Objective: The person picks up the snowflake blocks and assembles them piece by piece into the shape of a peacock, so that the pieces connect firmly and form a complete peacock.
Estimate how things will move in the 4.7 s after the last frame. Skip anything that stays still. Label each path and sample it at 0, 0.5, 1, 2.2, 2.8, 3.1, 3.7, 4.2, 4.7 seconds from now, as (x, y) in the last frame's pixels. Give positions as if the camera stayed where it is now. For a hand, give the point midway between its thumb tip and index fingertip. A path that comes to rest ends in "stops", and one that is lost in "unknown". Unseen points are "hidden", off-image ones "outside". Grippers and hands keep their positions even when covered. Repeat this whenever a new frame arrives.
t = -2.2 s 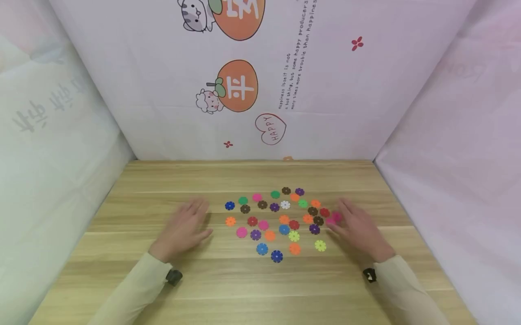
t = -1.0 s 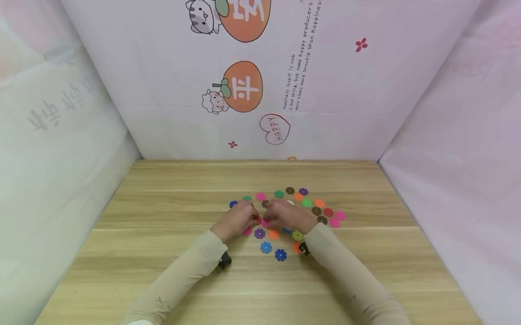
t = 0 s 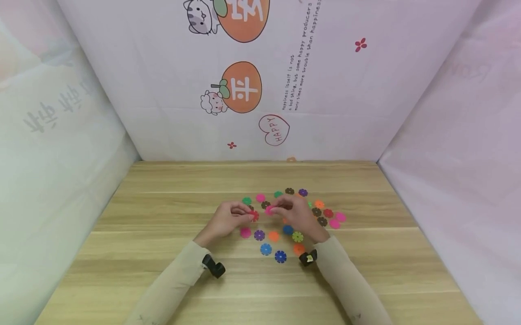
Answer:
pink snowflake block: (269, 210) (265, 210) (264, 213) (252, 201) (251, 203) (249, 202) (251, 202) (253, 204) (252, 207)
purple snowflake block: (260, 235) (260, 235) (260, 235) (260, 235) (260, 238) (262, 223) (264, 204) (261, 205) (259, 208)
right hand: (275, 210) (273, 209) (271, 213) (264, 228) (263, 239) (266, 224) (269, 202) (266, 205) (262, 209)

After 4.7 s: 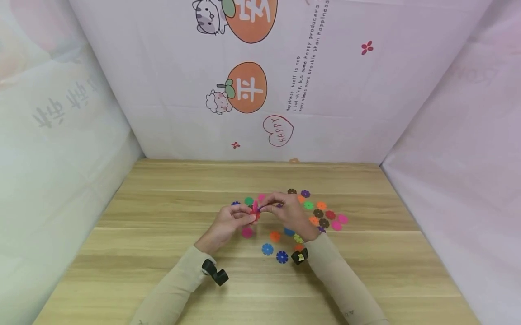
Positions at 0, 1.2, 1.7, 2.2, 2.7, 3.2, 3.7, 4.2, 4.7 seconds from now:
red snowflake block: (255, 215) (253, 211) (252, 210) (252, 210) (252, 212) (253, 214) (247, 207) stops
pink snowflake block: (256, 207) (251, 206) (250, 205) (250, 204) (250, 205) (246, 209) (240, 204) stops
purple snowflake block: (262, 208) (258, 204) (257, 202) (256, 201) (256, 203) (252, 207) (246, 199) stops
orange snowflake block: (275, 237) (277, 238) (273, 211) (263, 203) (260, 206) (258, 207) (253, 201) stops
light blue snowflake block: (268, 248) (268, 248) (268, 248) (268, 248) (268, 248) (268, 248) (268, 248) (268, 250) (269, 217)
right hand: (266, 209) (280, 242) (278, 212) (269, 204) (265, 207) (265, 207) (273, 241) (272, 252) (275, 219)

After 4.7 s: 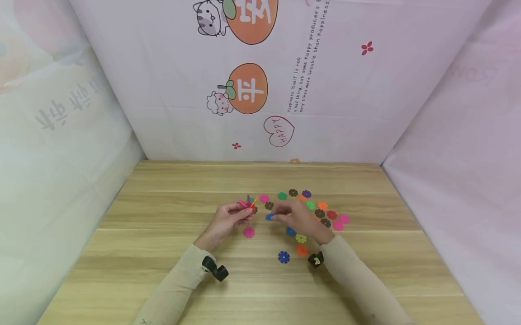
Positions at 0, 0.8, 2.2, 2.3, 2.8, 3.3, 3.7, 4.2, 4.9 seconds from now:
red snowflake block: (250, 208) (251, 206) (236, 198) (236, 198) (238, 198) (242, 200) stops
pink snowflake block: (243, 204) (243, 203) (228, 197) (228, 197) (231, 197) (235, 199) stops
purple snowflake block: (248, 200) (250, 198) (232, 190) (232, 190) (235, 191) (240, 191) stops
orange snowflake block: (256, 200) (256, 199) (240, 191) (240, 191) (241, 192) (244, 193) stops
light blue snowflake block: (270, 217) (261, 204) (244, 195) (244, 195) (247, 196) (250, 196) stops
pink snowflake block: (249, 232) (249, 232) (249, 232) (249, 234) (254, 221) (259, 199) (253, 203) stops
left hand: (257, 209) (258, 209) (242, 201) (243, 200) (245, 201) (249, 203) stops
right hand: (276, 219) (267, 206) (251, 232) (251, 237) (259, 223) (264, 202) (261, 205) (259, 204) (279, 217)

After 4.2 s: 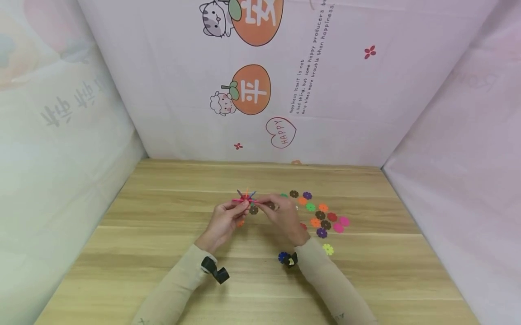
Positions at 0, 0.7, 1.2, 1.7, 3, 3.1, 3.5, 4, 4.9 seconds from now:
dark blue snowflake block: (283, 257) (283, 257) (283, 257) (281, 252) (263, 198) (262, 198) (260, 202) stops
right hand: (261, 204) (280, 217) (289, 260) (286, 251) (270, 200) (269, 200) (267, 204) (267, 202) (294, 235)

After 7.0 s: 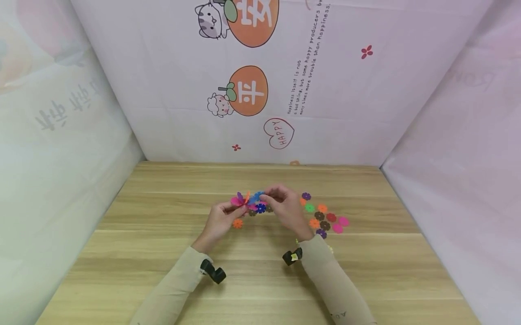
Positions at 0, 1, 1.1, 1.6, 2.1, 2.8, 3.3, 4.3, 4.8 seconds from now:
red snowflake block: (244, 203) (238, 201) (238, 201) (239, 201) (243, 205) (244, 206) (243, 211) (217, 194) (221, 195)
pink snowflake block: (237, 201) (231, 197) (231, 197) (233, 196) (238, 200) (241, 201) (241, 206) (212, 189) (216, 192)
purple snowflake block: (240, 196) (237, 192) (237, 192) (240, 193) (245, 198) (247, 199) (247, 204) (217, 186) (222, 187)
orange snowflake block: (247, 196) (245, 193) (245, 193) (246, 195) (251, 201) (253, 204) (252, 208) (223, 189) (228, 192)
light blue snowflake block: (252, 200) (247, 200) (247, 200) (248, 203) (252, 208) (255, 210) (244, 205) (225, 194) (230, 197)
dark blue snowflake block: (260, 208) (251, 210) (251, 210) (249, 212) (251, 215) (252, 215) (249, 220) (225, 203) (228, 207)
light blue snowflake block: (259, 197) (254, 197) (254, 197) (255, 201) (259, 207) (261, 209) (259, 214) (231, 193) (236, 196)
purple snowflake block: (281, 211) (281, 211) (281, 211) (282, 209) (276, 195) (261, 200) (258, 205) (228, 183) (233, 187)
left hand: (252, 207) (246, 205) (246, 205) (245, 205) (249, 209) (250, 209) (249, 213) (222, 197) (227, 200)
right hand: (266, 197) (285, 210) (286, 214) (286, 210) (282, 197) (268, 200) (263, 204) (240, 223) (249, 224)

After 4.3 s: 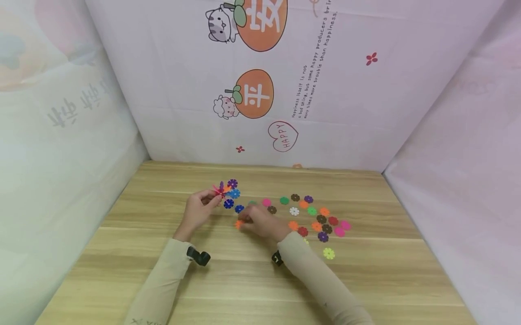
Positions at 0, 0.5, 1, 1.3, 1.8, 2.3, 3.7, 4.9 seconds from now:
red snowflake block: (221, 194) (226, 196) (242, 208) (249, 214) (249, 215) (249, 216) (229, 199) (226, 200)
pink snowflake block: (217, 190) (221, 192) (238, 203) (249, 211) (250, 210) (249, 212) (226, 195) (224, 195)
purple snowflake block: (221, 186) (227, 188) (245, 200) (256, 209) (256, 209) (257, 212) (233, 193) (230, 193)
orange snowflake block: (228, 190) (232, 192) (249, 206) (259, 215) (260, 215) (260, 217) (237, 197) (233, 199)
light blue snowflake block: (230, 195) (234, 198) (250, 212) hidden hidden hidden hidden hidden
dark blue snowflake block: (229, 203) (232, 208) (244, 219) (249, 224) (251, 224) (250, 227) (230, 212) (227, 213)
light blue snowflake block: (235, 193) (240, 197) (255, 214) (262, 221) (263, 221) (262, 224) (241, 204) (237, 207)
purple snowflake block: (233, 183) (238, 188) (256, 203) (267, 212) (267, 213) (267, 215) (243, 194) (240, 196)
orange snowflake block: (239, 224) (247, 226) (276, 201) (274, 195) (264, 202) (263, 204) (237, 186) (235, 187)
dark blue snowflake block: (239, 209) (239, 209) (239, 209) (239, 209) (239, 209) (239, 209) (239, 209) (254, 200)
left hand: (226, 197) (231, 200) (247, 211) (255, 217) (257, 216) (256, 220) (234, 202) (231, 202)
right hand: (243, 224) (252, 225) (283, 201) (280, 196) (271, 203) (270, 205) (261, 198) (260, 200)

